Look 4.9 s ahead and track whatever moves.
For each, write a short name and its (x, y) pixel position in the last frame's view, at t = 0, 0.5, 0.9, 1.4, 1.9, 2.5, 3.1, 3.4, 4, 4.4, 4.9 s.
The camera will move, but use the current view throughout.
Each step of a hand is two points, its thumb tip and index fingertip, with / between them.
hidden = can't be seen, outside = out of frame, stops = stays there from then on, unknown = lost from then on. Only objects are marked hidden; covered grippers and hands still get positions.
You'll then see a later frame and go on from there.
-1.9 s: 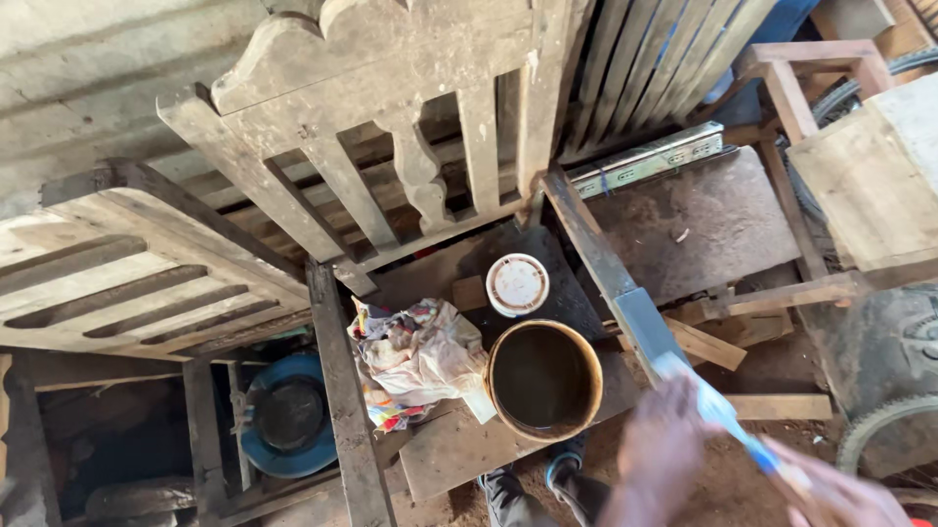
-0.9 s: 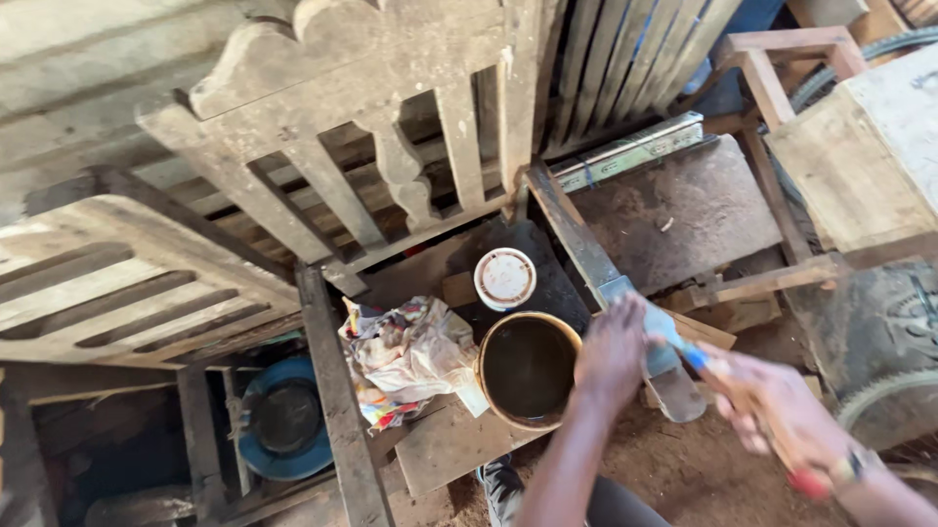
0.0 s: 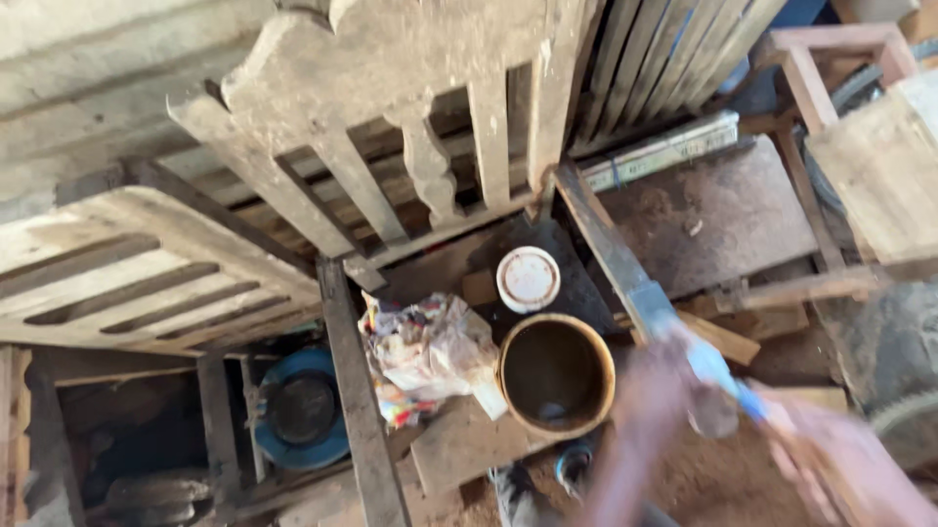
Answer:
wide chisel with wooden handle and blue band: (744, 398) (769, 448) (738, 425) (709, 376) (710, 365) (699, 359) (708, 366) (737, 422) (743, 415) (760, 451) (738, 417)
left hand: (692, 383)/(685, 357) (731, 422)/(697, 372) (685, 411)/(682, 390) (671, 356)/(655, 323) (675, 342)/(658, 311) (665, 341)/(643, 309) (669, 344)/(649, 311) (688, 401)/(669, 362) (699, 392)/(673, 346) (704, 417)/(681, 374) (683, 397)/(667, 363)
right hand: (774, 410)/(745, 395) (790, 439)/(767, 424) (788, 447)/(758, 428) (747, 394)/(723, 381) (743, 381)/(720, 370) (730, 374)/(707, 364) (740, 375)/(714, 362) (763, 411)/(737, 399) (775, 406)/(753, 412) (778, 436)/(753, 423) (769, 431)/(746, 415)

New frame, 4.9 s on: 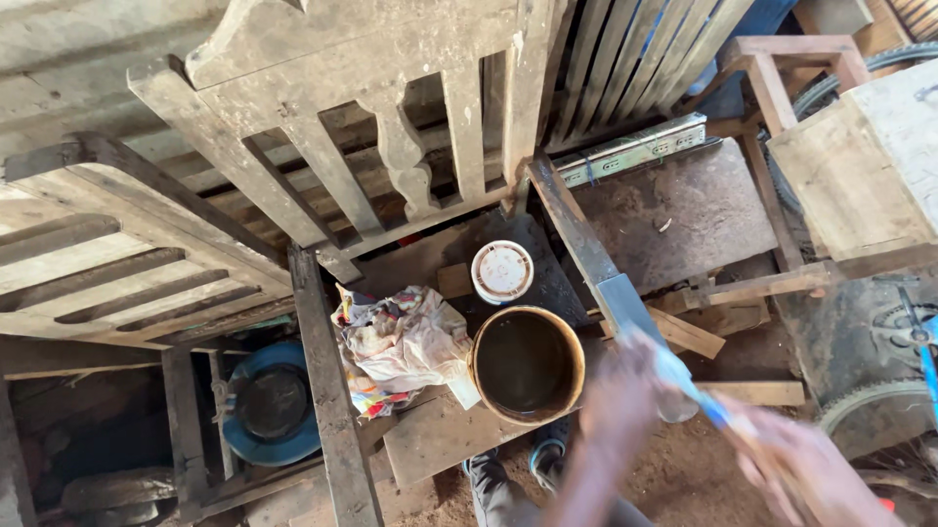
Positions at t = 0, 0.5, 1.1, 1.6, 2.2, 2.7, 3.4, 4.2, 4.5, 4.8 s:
wide chisel with wooden handle and blue band: (712, 410) (693, 355) (710, 377) (695, 351) (699, 348) (692, 348) (715, 399) (741, 409) (712, 369) (733, 367)
left hand: (660, 390)/(646, 357) (662, 331)/(637, 302) (670, 369)/(645, 330) (667, 332)/(643, 299) (669, 340)/(646, 306) (660, 321)/(640, 287) (674, 387)/(648, 351) (699, 387)/(672, 347) (673, 369)/(651, 322) (672, 338)/(667, 328)
right hand: (741, 423)/(720, 409) (726, 369)/(710, 370) (744, 394)/(720, 389) (729, 365)/(707, 353) (734, 368)/(709, 359) (727, 361)/(705, 352) (747, 410)/(724, 399) (763, 394)/(738, 384) (742, 379)/(714, 372) (760, 363)/(728, 352)

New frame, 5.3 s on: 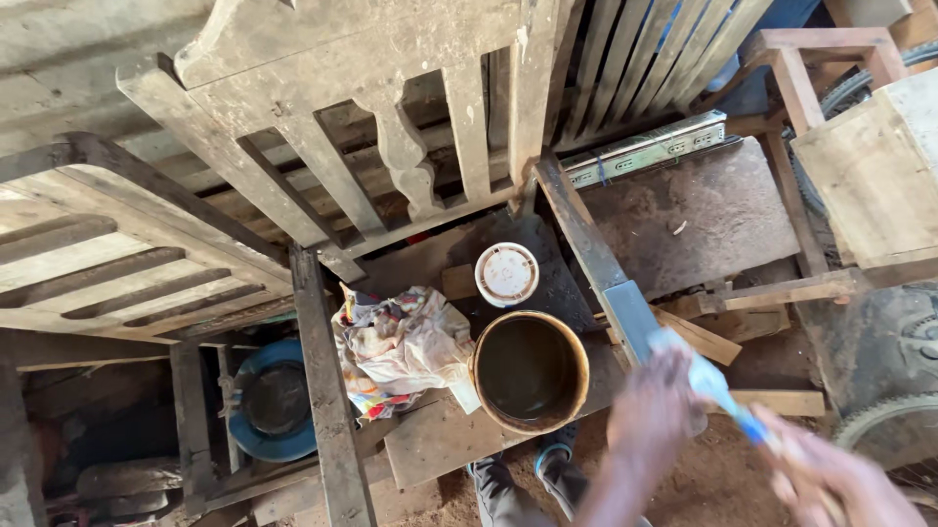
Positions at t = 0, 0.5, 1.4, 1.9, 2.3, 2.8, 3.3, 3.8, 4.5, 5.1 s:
wide chisel with wooden handle and blue band: (747, 423) (754, 456) (719, 365) (704, 345) (757, 416) (782, 447) (748, 475) (746, 446) (738, 456) (755, 509)
left hand: (692, 406)/(678, 352) (688, 417)/(683, 371) (679, 347)/(662, 312) (668, 319)/(650, 288) (707, 388)/(684, 347) (734, 411)/(707, 366) (703, 435)/(674, 386) (702, 421)/(675, 385) (654, 358)/(642, 323) (707, 399)/(696, 393)
right hand: (778, 428)/(753, 414) (795, 468)/(764, 449) (761, 388)/(730, 367) (740, 364)/(712, 344) (786, 412)/(755, 412) (821, 458)/(791, 437) (798, 476)/(756, 459) (750, 422)/(726, 419) (784, 488)/(742, 423) (746, 511)/(724, 471)

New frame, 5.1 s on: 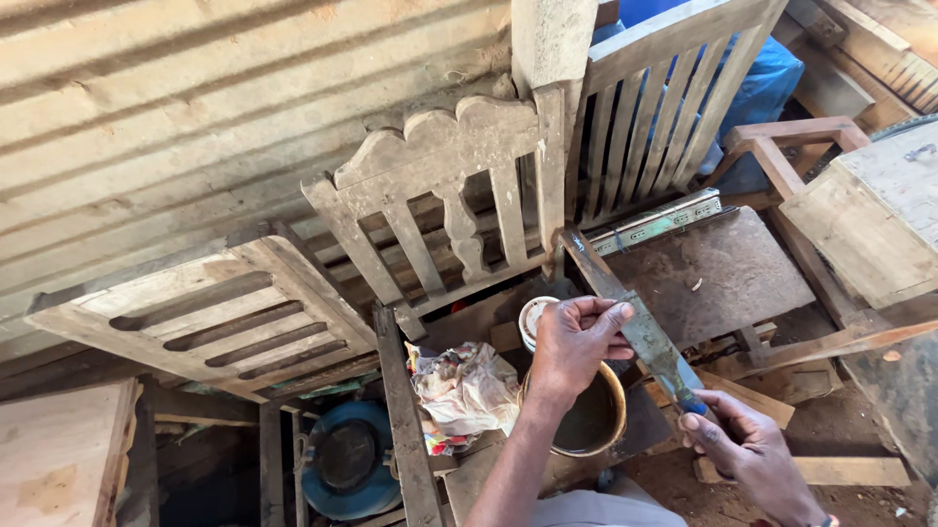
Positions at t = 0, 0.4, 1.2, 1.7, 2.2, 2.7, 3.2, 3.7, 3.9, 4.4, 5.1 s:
wide chisel with wooden handle and blue band: (684, 398) (667, 387) (572, 380) (617, 404) (745, 397) (760, 398) (755, 400) (718, 387) (711, 394) (697, 392) (702, 403)
left hand: (627, 307)/(628, 313) (604, 290)/(613, 307) (541, 380)/(535, 373) (566, 354)/(573, 361) (667, 343)/(667, 340) (681, 344)/(683, 347) (681, 317)/(677, 320) (655, 309)/(665, 305) (670, 317)/(682, 307) (689, 325)/(693, 314) (720, 329)/(709, 317)
right hand: (694, 421)/(682, 402) (674, 413)/(669, 398) (572, 384)/(573, 365) (634, 424)/(630, 399) (762, 416)/(759, 400) (780, 423)/(782, 401) (772, 443)/(770, 401) (727, 414)/(720, 389) (723, 411)/(695, 396) (713, 399)/(672, 413) (718, 412)/(681, 418)

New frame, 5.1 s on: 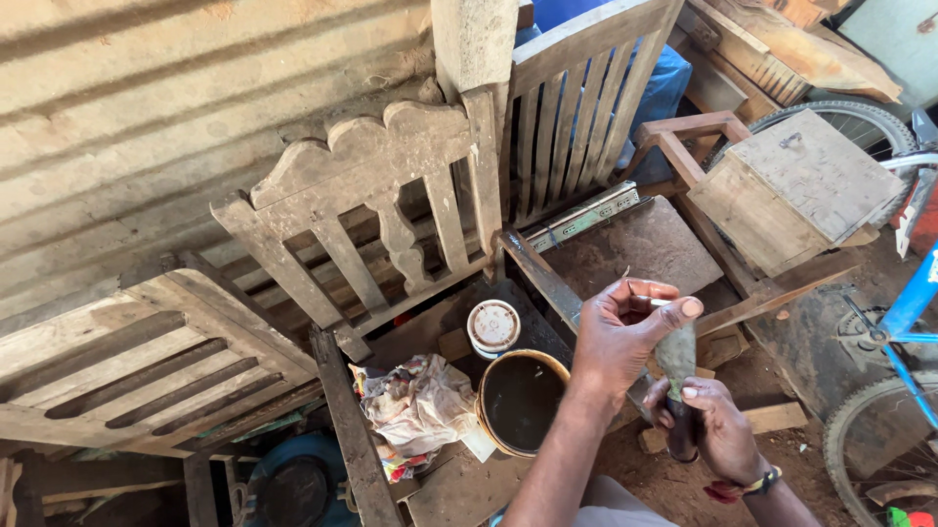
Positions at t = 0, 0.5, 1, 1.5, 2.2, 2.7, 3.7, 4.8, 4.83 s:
wide chisel with wooden handle and blue band: (677, 386) (687, 391) (688, 386) (687, 380) (681, 378) (683, 378) (686, 381) (616, 346) (611, 347)
left hand: (689, 307)/(675, 296) (671, 299)/(681, 303) (664, 299)/(678, 300) (667, 301)/(676, 297) (657, 292)/(669, 300) (656, 293)/(668, 303) (657, 304)/(660, 293) (600, 281)/(593, 268) (595, 280)/(587, 267)
right hand: (690, 392)/(654, 404) (702, 396)/(666, 408) (706, 391)/(669, 403) (704, 389)/(665, 399) (697, 388)/(659, 398) (700, 388)/(661, 397) (702, 382)/(665, 406) (625, 342)/(599, 367) (621, 341)/(594, 363)

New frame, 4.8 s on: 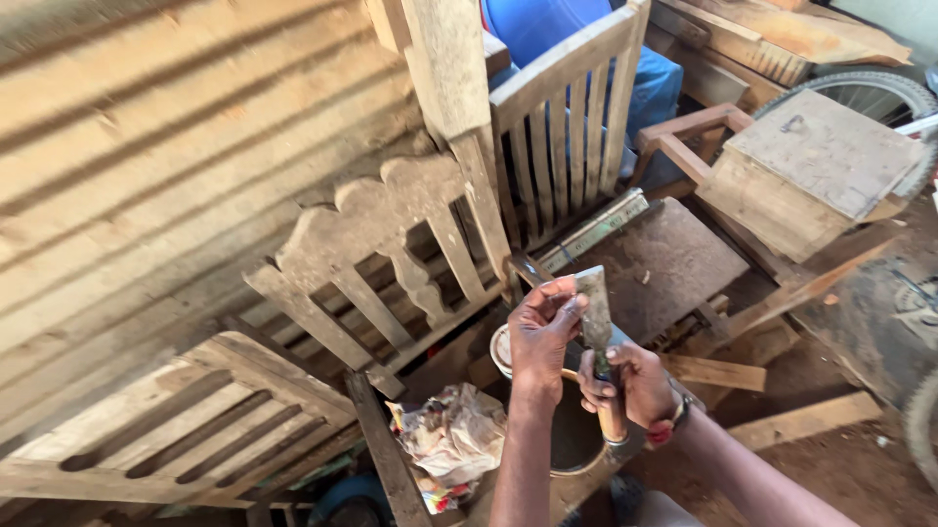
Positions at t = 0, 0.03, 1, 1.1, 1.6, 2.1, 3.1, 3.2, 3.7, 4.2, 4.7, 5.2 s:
wide chisel with wooden handle and blue band: (601, 357) (597, 358) (561, 342) (564, 341) (581, 339) (594, 329) (603, 326) (606, 322) (589, 320) (616, 341) (650, 351) (655, 339)
left hand: (579, 300)/(573, 288) (574, 299)/(567, 287) (531, 293)/(523, 281) (536, 292)/(528, 281) (549, 285)/(543, 279) (542, 278)/(552, 265) (586, 282)/(592, 265) (592, 297)/(597, 284) (570, 301)/(573, 292) (569, 273)/(569, 284) (592, 294)/(592, 298) (570, 299)/(575, 303)
right hand: (611, 353)/(590, 377) (607, 351)/(586, 373) (572, 341)/(553, 340) (576, 340)/(559, 338) (588, 339)/(570, 340) (603, 335)/(597, 318) (596, 331)/(602, 320) (597, 327)/(603, 316) (586, 323)/(587, 313) (613, 354)/(617, 342) (649, 362)/(648, 352) (674, 365)/(675, 355)

